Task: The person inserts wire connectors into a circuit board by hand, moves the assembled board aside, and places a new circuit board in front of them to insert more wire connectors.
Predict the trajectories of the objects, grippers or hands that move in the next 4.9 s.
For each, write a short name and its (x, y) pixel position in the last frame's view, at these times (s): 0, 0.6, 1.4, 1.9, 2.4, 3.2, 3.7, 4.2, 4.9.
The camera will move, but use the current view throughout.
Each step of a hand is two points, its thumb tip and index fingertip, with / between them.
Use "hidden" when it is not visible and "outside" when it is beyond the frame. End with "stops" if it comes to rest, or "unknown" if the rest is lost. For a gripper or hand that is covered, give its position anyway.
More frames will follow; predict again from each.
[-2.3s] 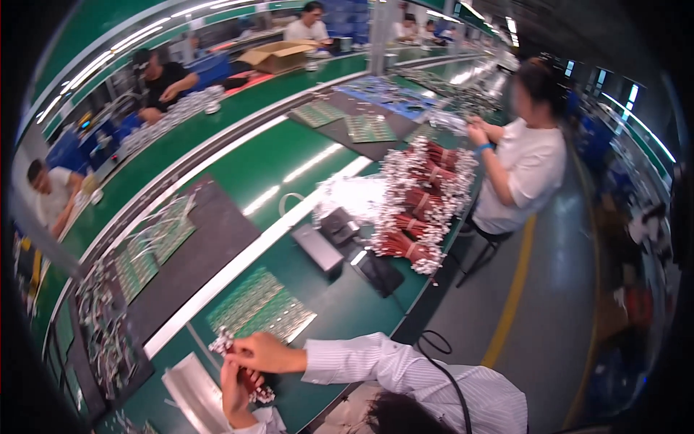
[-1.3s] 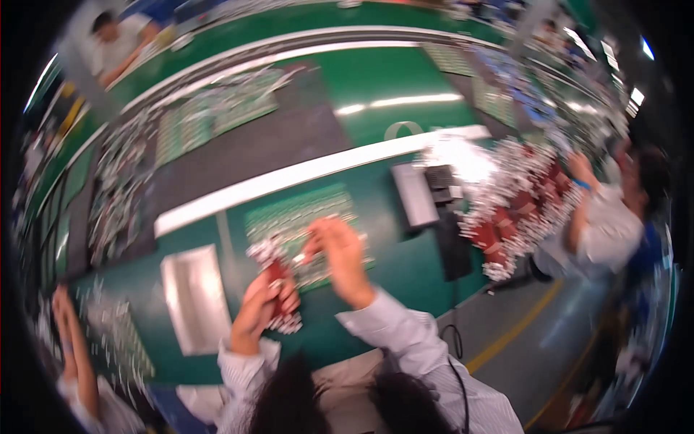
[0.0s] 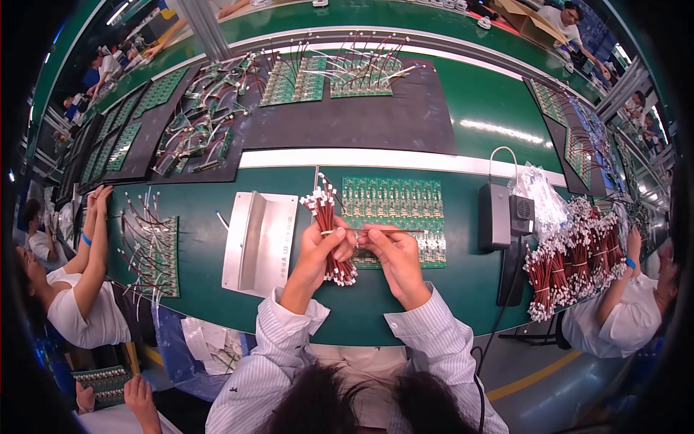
bundle of red wires with white connectors: (329, 230) (325, 228) (320, 226) (320, 227) (318, 239) (315, 225) (316, 229) (325, 227) (362, 207)
single red and black connector wire: (388, 230) (383, 224) (374, 218) (366, 231) (405, 178) (364, 188) (367, 190) (366, 187) hidden
left hand: (341, 232)/(344, 224) (334, 226)/(338, 221) (330, 223)/(333, 217) (330, 224)/(336, 219) (327, 239)/(333, 241) (322, 213)/(325, 213) (322, 214)/(327, 213) (329, 213)/(330, 211) (342, 185)/(386, 176)
right hand: (375, 233)/(366, 227) (381, 228)/(373, 220) (398, 217)/(387, 214) (400, 238)/(398, 238) (391, 208)/(391, 204) (366, 212)/(368, 209) (365, 214)/(366, 212) (371, 212)/(370, 208) (417, 208)/(406, 200)

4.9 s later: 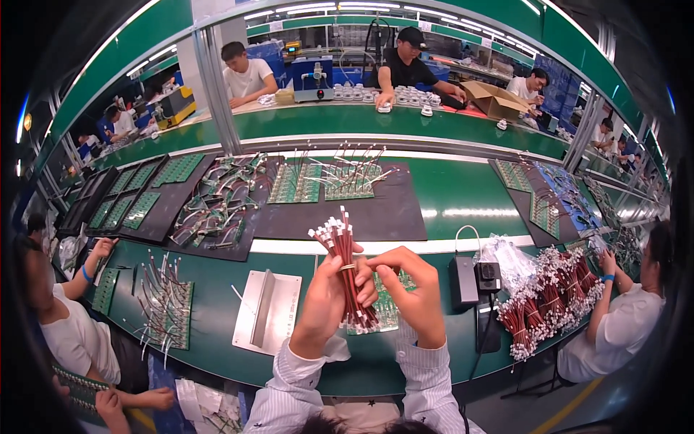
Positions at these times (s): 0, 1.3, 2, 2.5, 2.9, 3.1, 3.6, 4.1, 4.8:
bundle of red wires with white connectors: (347, 269) (372, 272) (364, 273) (364, 277) (364, 272) (361, 271) (347, 267) (353, 270) (333, 263)
single red and black connector wire: hidden (401, 254) (400, 254) (415, 244) (424, 265) (420, 267) (408, 269) (411, 264) (355, 273)
left hand: (335, 255)/(362, 250) (377, 271)/(388, 262) (370, 263)/(379, 277) (372, 268)/(380, 278) (370, 267)/(374, 277) (366, 273)/(373, 277) (354, 272)/(359, 263) (362, 269)/(367, 262) (350, 262)/(344, 244)
right hand: (382, 267)/(375, 263) (415, 242)/(417, 239) (400, 256)/(404, 256) (379, 272)/(381, 264) (392, 263)/(396, 254) (392, 264)/(397, 254) (383, 268)/(389, 259) (387, 260)/(393, 255) (365, 294)/(364, 277)

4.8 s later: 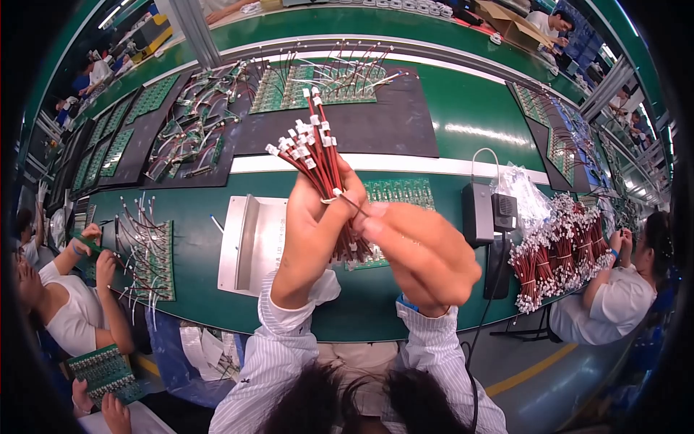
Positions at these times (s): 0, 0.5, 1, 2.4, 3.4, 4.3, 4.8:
bundle of red wires with white connectors: (330, 193) (303, 194) (267, 184) (255, 178) (286, 179) (368, 205) (372, 206)
single red and black connector wire: (363, 212) (383, 197) (328, 185) (383, 181) (374, 186) hidden hidden
left hand: (355, 193)/(346, 165) (323, 167)/(329, 174) (275, 153)/(289, 165) (267, 146)/(278, 134) (303, 153)/(312, 146) (387, 193)/(388, 210) (397, 207)/(396, 206)
right hand: (376, 241)/(377, 221) (370, 203)/(368, 180) (378, 209)/(373, 202) (372, 212)/(377, 210) (372, 215)/(372, 211) (424, 167)/(419, 160) (413, 168)/(410, 178)

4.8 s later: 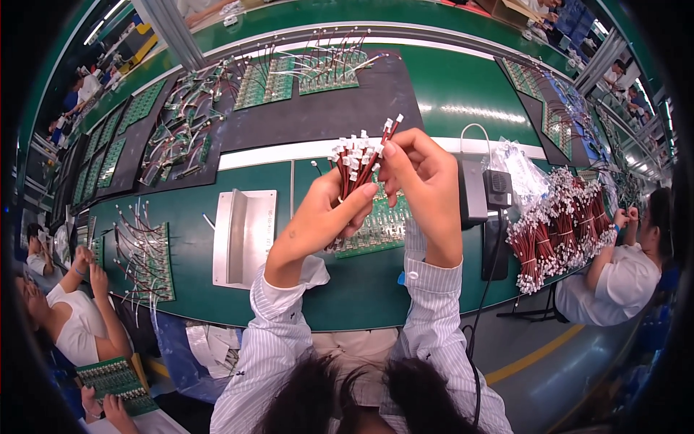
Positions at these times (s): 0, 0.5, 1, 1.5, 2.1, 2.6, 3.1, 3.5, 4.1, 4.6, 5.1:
bundle of red wires with white connectors: (349, 190) (347, 191) (345, 192) (313, 182) (247, 180) (254, 178) (277, 175) (277, 175) (277, 174) (282, 175) (284, 176)
single red and black connector wire: (380, 152) (383, 150) (403, 158) (392, 155) (286, 181) (296, 185) (324, 175) (387, 175) (375, 174) (363, 183) (374, 175)
left hand: (374, 188)/(375, 188) (371, 187)/(371, 190) (362, 175)/(364, 199) (328, 167)/(331, 172) (256, 153)/(259, 143) (277, 152)/(273, 152) (292, 142)/(298, 142) (296, 145)/(304, 146) (295, 145)/(301, 145) (302, 147)/(306, 148) (303, 148)/(307, 149)
right hand: (386, 146)/(385, 157) (399, 139)/(393, 157) (440, 132)/(418, 144) (469, 148)/(443, 140) (355, 206)/(348, 196) (342, 220)/(343, 215) (365, 213)/(367, 208) (377, 193)/(377, 191) stops

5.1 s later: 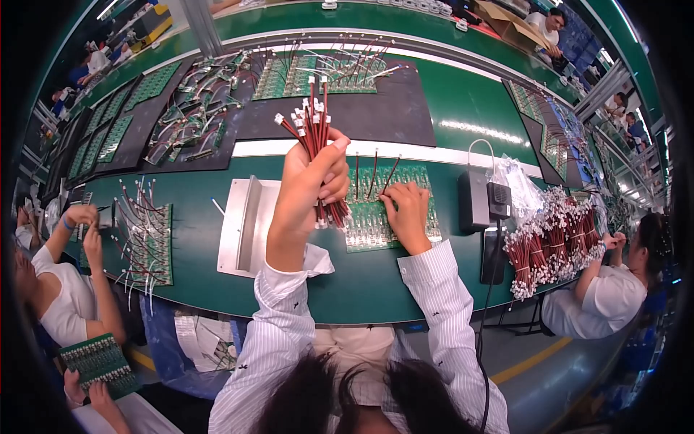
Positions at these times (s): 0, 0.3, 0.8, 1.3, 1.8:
bundle of red wires with white connectors: (320, 165) (320, 159) (330, 164) (311, 161) (290, 163)
left hand: (343, 140)/(343, 142) (344, 140)/(344, 142) (357, 145)/(356, 147) (316, 138)/(320, 138) (282, 132)/(291, 130)
right hand: (385, 197)/(386, 197) (385, 199)/(385, 198) (387, 201)/(387, 201) (434, 237)/(442, 221) (480, 279)/(505, 273)

